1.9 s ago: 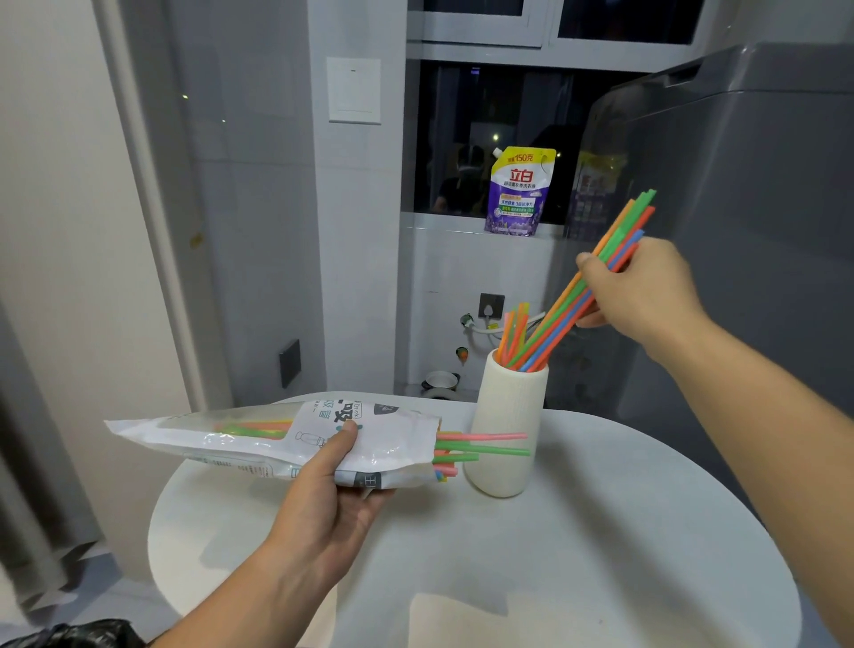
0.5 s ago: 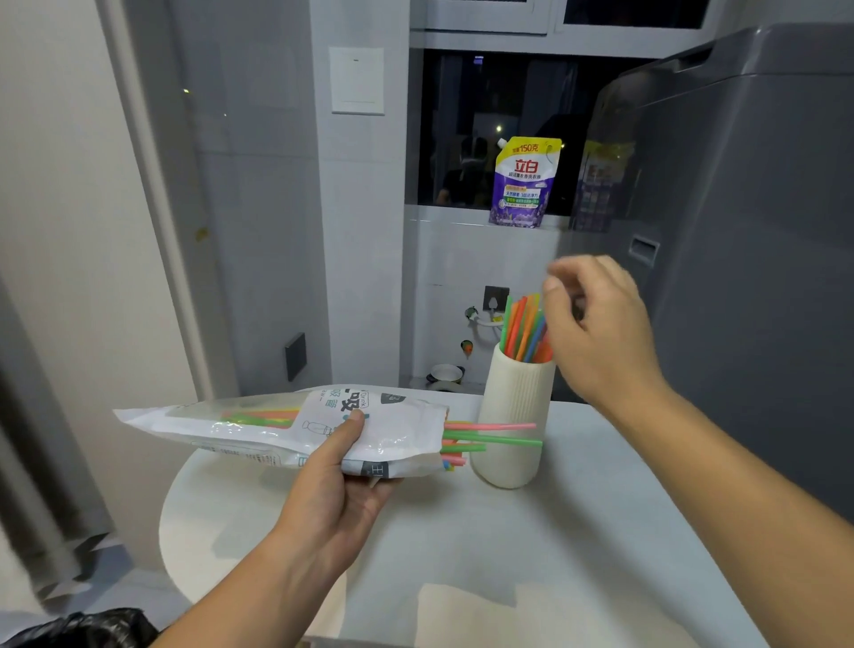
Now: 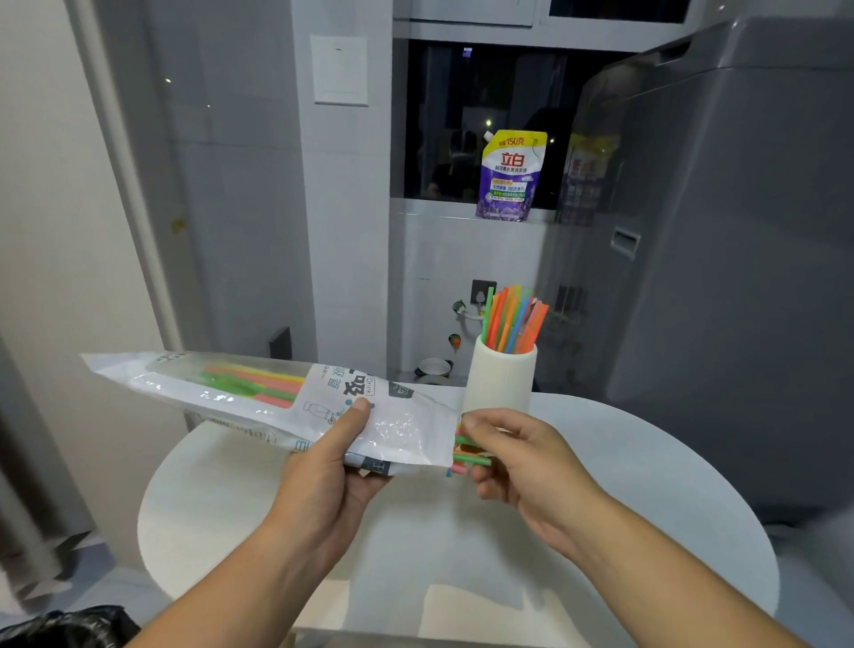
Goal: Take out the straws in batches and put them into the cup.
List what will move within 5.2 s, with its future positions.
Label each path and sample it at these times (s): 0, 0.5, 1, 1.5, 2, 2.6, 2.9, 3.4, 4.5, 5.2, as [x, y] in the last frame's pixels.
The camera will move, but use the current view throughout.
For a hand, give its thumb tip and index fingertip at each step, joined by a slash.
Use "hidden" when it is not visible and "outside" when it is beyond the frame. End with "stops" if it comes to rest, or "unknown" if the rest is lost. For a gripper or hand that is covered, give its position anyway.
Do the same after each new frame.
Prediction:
plastic straw bag: [296, 409] [284, 411] [289, 412] [272, 416] [282, 417] [280, 421] [277, 423] [264, 423] [277, 423] [277, 420]
bunch of green, yellow, pink and orange straws: [380, 428] [372, 424] [374, 425] [372, 419] [395, 418] [411, 412] [420, 409] [465, 383] [587, 275] [512, 318]
left hand: [371, 404]/[371, 387] [360, 403]/[361, 387] [365, 405]/[363, 386] [353, 401]/[349, 383] [360, 402]/[359, 385] [358, 402]/[356, 388] [350, 403]/[347, 389] [335, 399]/[334, 388] [344, 401]/[345, 392] [347, 402]/[348, 393]
right hand: [462, 424]/[456, 430] [475, 420]/[475, 432] [466, 423]/[470, 436] [492, 406]/[483, 415] [461, 397]/[448, 401] [479, 388]/[468, 398] [485, 378]/[473, 390] [538, 336]/[523, 353] [583, 249]/[588, 271] [491, 267]/[536, 236]

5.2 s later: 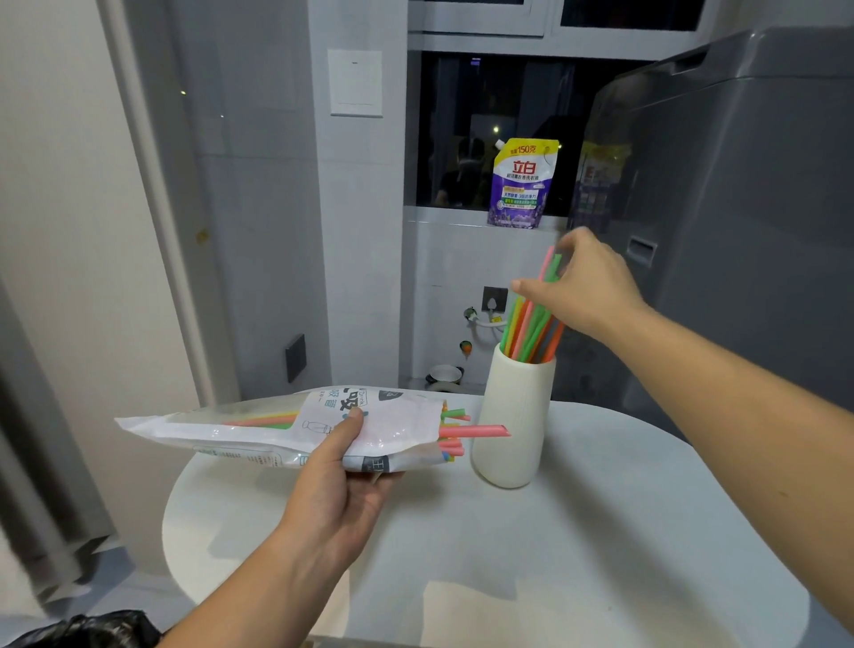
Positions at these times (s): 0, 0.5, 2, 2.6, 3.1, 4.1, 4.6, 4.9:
bunch of green, yellow, pink and orange straws: [532, 327] [522, 342] hidden hidden hidden hidden hidden hidden
bunch of pink, orange and green straws: hidden hidden [384, 424] [403, 427] [420, 426] [443, 425] [441, 423] [456, 413]
left hand: [370, 411]/[370, 402] [373, 411]/[371, 400] [387, 415]/[384, 401] [382, 414]/[378, 400] [383, 415]/[379, 402] [389, 416]/[392, 403] [391, 413]/[394, 401] [382, 413]/[383, 403]
right hand: [512, 277]/[556, 246] [504, 303]/[514, 273] [471, 442]/[464, 443] [499, 425]/[494, 437] [505, 418]/[513, 426] [501, 402]/[490, 406] [488, 400]/[484, 404] [509, 386]/[499, 394]

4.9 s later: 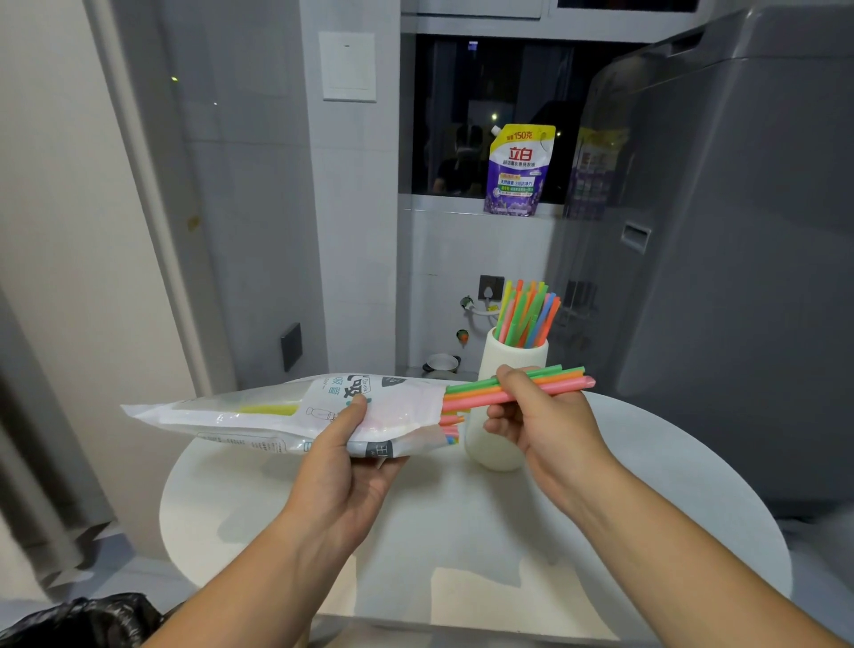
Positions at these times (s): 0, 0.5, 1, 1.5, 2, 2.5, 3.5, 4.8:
plastic straw bag: [302, 415] [286, 416] [283, 413] [291, 413] [291, 414] [291, 416] [295, 412] [302, 377]
bunch of pink, orange and green straws: [447, 397] [499, 374] [617, 335] [674, 273] [623, 269] [615, 267] [530, 318] hidden
left hand: [374, 398]/[376, 388] [351, 391]/[356, 383] [348, 389]/[353, 381] [358, 393]/[360, 384] [360, 394]/[364, 386] [359, 395]/[364, 386] [362, 393]/[366, 385] [386, 389]/[385, 374]
right hand: [499, 369]/[490, 378] [557, 340]/[550, 349] [664, 300]/[661, 308] [710, 231]/[717, 242] [641, 232]/[644, 237] [628, 234]/[632, 241] [511, 271]/[554, 227] [496, 400]/[457, 426]

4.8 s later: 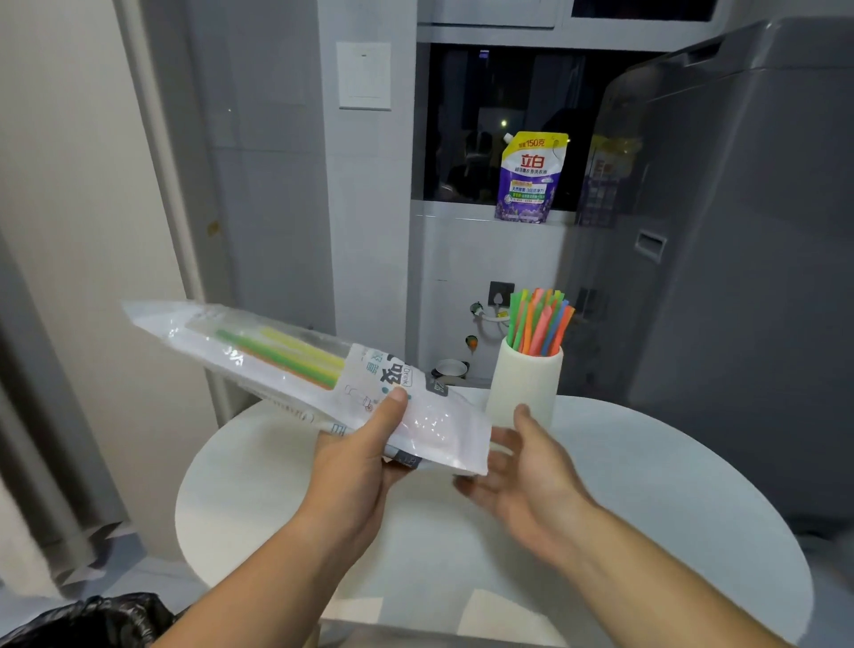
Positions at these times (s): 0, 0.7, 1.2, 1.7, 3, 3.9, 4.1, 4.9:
plastic straw bag: [320, 382] [314, 411] [318, 420] [318, 420] [331, 421] [301, 414] [311, 416] [325, 419]
bunch of pink, yellow and green straws: hidden [391, 422] [413, 414] [433, 412] [469, 405] [659, 311] [711, 293] [626, 260]
left hand: [403, 396]/[401, 380] [389, 403]/[390, 391] [390, 405]/[396, 399] [391, 408]/[395, 400] [398, 407]/[410, 405] [363, 397]/[373, 388] [375, 401]/[385, 392] [386, 406]/[396, 400]
right hand: [512, 409]/[472, 433] [476, 425]/[471, 427] [502, 409]/[499, 415] [517, 401]/[520, 402] [533, 371]/[507, 389] [719, 250]/[694, 286] [783, 225]/[736, 262] [641, 195]/[637, 242]

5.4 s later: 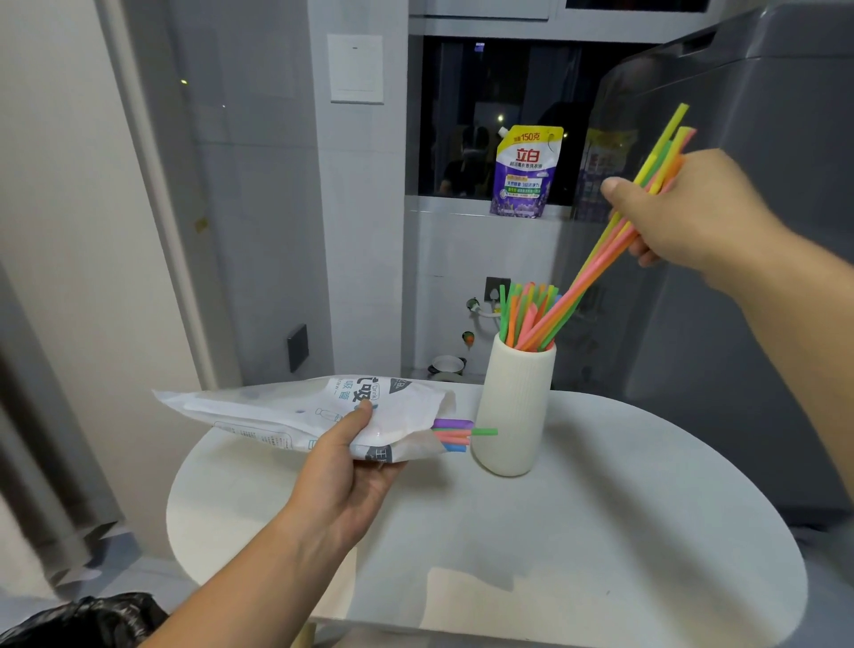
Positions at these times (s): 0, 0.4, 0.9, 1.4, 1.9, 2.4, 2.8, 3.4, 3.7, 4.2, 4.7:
plastic straw bag: [318, 415] [320, 415] [319, 417] [317, 416] [319, 394] [313, 399] [314, 410] [312, 412] [324, 415] [336, 419] [316, 416]
bunch of pink, yellow and green straws: [611, 240] [560, 282] [531, 323] [520, 334] hidden hidden hidden hidden hidden hidden hidden
bunch of purple, yellow and green straws: hidden hidden hidden hidden [392, 414] [399, 418] [416, 422] [424, 422] [444, 412] [466, 404] [512, 368]
bunch of pink, blue, orange and green straws: hidden hidden hidden hidden hidden hidden hidden hidden [404, 439] [416, 444] [385, 430]
left hand: [380, 403]/[390, 400] [383, 405]/[393, 399] [382, 404]/[392, 396] [381, 404]/[391, 396] [393, 393]/[393, 376] [388, 398]/[391, 384] [390, 404]/[395, 392] [388, 405]/[395, 395] [396, 408]/[406, 400] [406, 410]/[416, 404] [383, 405]/[397, 398]
right hand: [611, 171]/[621, 215] [550, 229]/[565, 248] [507, 262]/[550, 259] [506, 286]/[521, 264] [486, 416]/[470, 447] [485, 435]/[481, 438] [492, 422]/[484, 425] [503, 416]/[501, 423] [530, 403]/[524, 405] [520, 377]/[509, 374] [592, 329]/[568, 351]

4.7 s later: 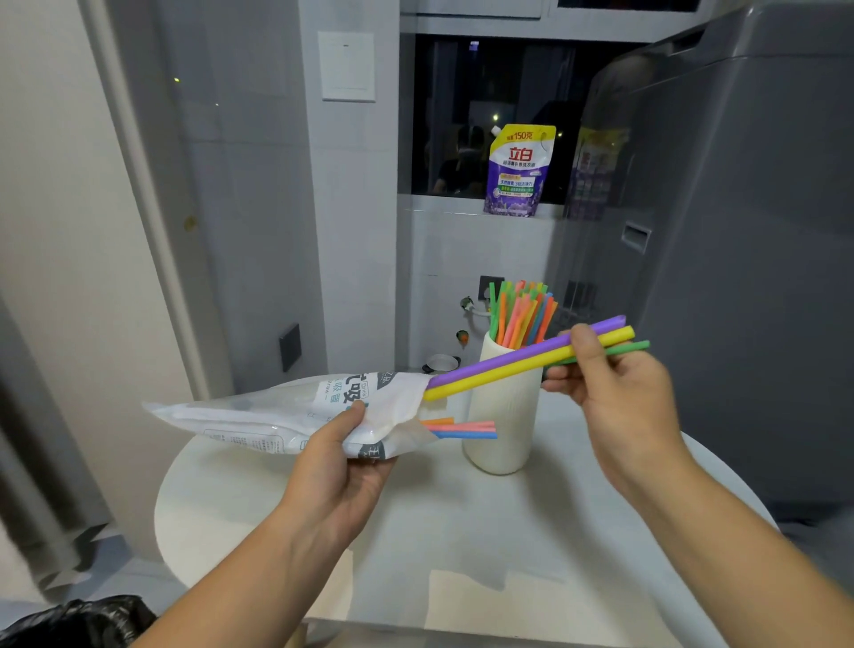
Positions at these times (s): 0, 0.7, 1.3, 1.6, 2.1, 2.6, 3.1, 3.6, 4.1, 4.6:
plastic straw bag: [304, 415] [310, 413] [309, 416] [310, 415] [312, 415] [316, 415] [316, 415] [303, 401] [301, 394] [292, 395]
bunch of purple, yellow and green straws: [500, 366] [631, 293] [631, 278] [601, 275] [550, 283] [519, 317] [505, 337] hidden hidden hidden
bunch of pink, blue, orange and green straws: [374, 429] [374, 427] [378, 429] [378, 432] [383, 433] [387, 432] [386, 433] [382, 426] [381, 424] [409, 421]
left hand: [372, 403]/[386, 396] [374, 403]/[386, 395] [377, 404]/[387, 396] [375, 407]/[386, 397] [379, 405]/[393, 399] [381, 406]/[393, 399] [379, 406]/[393, 400] [378, 392]/[389, 381] [386, 393]/[385, 368] [374, 394]/[372, 379]
right hand: [580, 326]/[556, 349] [692, 250]/[670, 280] [670, 224]/[656, 252] [620, 227]/[616, 250] [556, 229]/[563, 251] [504, 283]/[526, 288] [503, 296]/[510, 262] [450, 429]/[444, 439] [465, 441]/[461, 438] [496, 422]/[487, 420]

